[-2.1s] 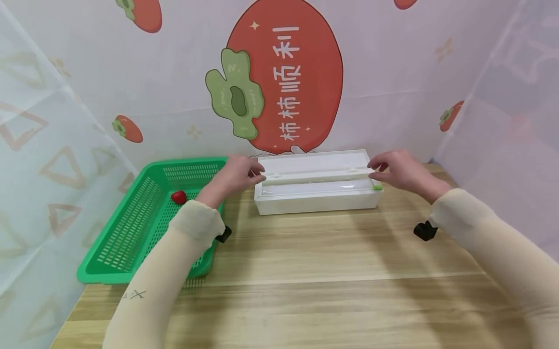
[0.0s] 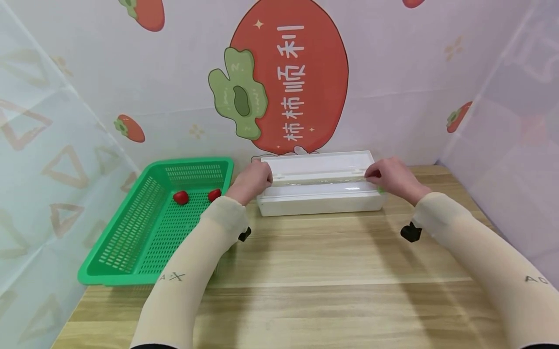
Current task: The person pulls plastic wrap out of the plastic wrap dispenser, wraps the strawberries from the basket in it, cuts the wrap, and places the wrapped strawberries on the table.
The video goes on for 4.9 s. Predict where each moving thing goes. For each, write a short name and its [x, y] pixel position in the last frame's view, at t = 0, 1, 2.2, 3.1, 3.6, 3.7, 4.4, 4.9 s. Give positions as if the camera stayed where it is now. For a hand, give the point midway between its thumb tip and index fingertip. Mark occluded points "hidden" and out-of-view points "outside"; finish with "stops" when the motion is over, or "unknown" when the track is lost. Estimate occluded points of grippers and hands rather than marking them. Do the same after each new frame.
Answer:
clear plastic wrap sheet: [320, 182] [320, 179] [321, 171] [323, 159] [324, 153] [325, 151] [327, 144] [330, 156]
left hand: [258, 183] [263, 180] [259, 163] [253, 139] [248, 126] [246, 123] [241, 112] [240, 135]
right hand: [365, 180] [371, 170] [379, 151] [389, 127] [399, 112] [400, 109] [420, 95] [437, 118]

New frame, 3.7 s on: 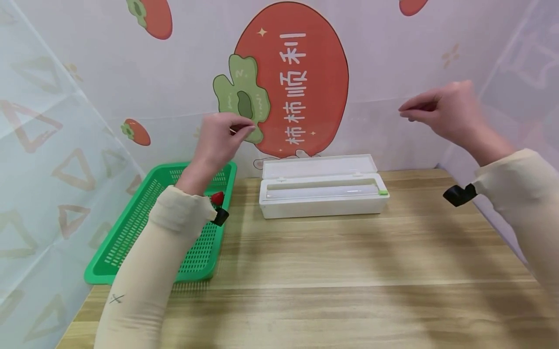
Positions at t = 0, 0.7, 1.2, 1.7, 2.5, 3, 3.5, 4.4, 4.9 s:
clear plastic wrap sheet: [326, 153] [328, 147] [331, 158] [333, 172] [336, 199] [336, 218] [336, 231] [331, 236] [330, 240]
left hand: [250, 126] [245, 116] [244, 138] [243, 166] [248, 219] [252, 254] [257, 280] [264, 289] [262, 291]
right hand: [399, 112] [417, 100] [434, 121] [439, 148] [438, 211] [439, 244] [431, 263] [402, 272] [398, 278]

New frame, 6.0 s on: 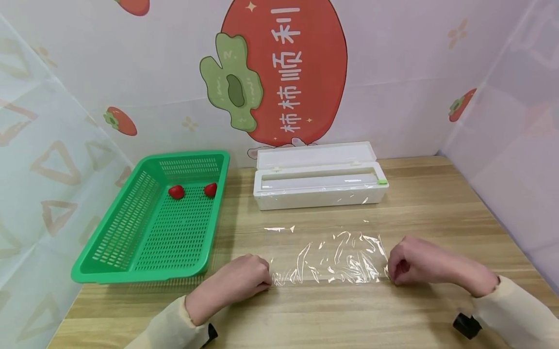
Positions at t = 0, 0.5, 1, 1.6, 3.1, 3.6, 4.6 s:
left hand: [261, 291] [261, 295] [261, 296] [270, 294] [286, 296] [276, 296] [265, 298]
right hand: [391, 284] [389, 292] [392, 290] [373, 290] [336, 301] [346, 298] [389, 293]

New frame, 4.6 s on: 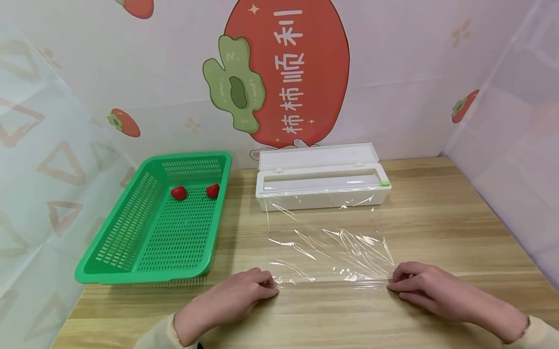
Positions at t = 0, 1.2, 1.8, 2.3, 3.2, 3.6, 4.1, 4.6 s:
left hand: [267, 300] [262, 286] [214, 194] [202, 173] [212, 184] [215, 188] [214, 190] [210, 191]

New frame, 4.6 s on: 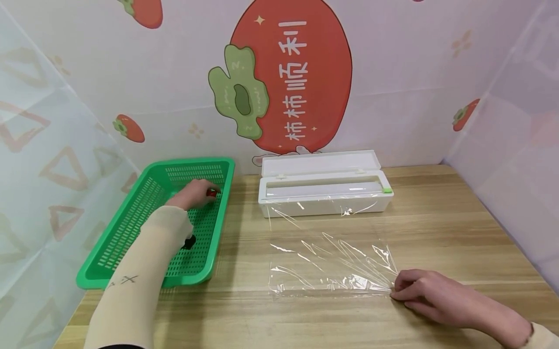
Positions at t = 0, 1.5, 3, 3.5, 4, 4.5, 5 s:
red strawberry: [212, 193] [229, 181] [316, 244] [325, 253] [337, 261] [334, 265] [333, 266]
left hand: [213, 196] [236, 183] [318, 254] [328, 262] [339, 268] [333, 272] [332, 274]

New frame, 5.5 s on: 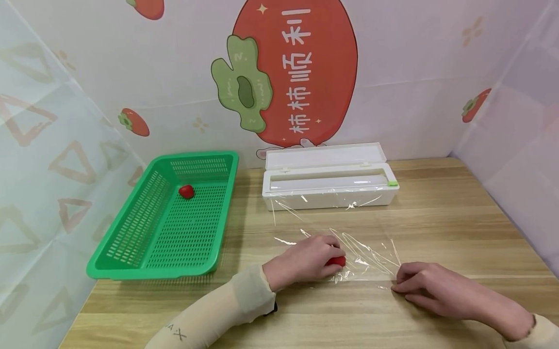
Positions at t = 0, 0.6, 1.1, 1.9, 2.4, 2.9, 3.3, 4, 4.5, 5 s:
right hand: [396, 297] [396, 296] [375, 290] [341, 288] [339, 279] [336, 268] [336, 265] stops

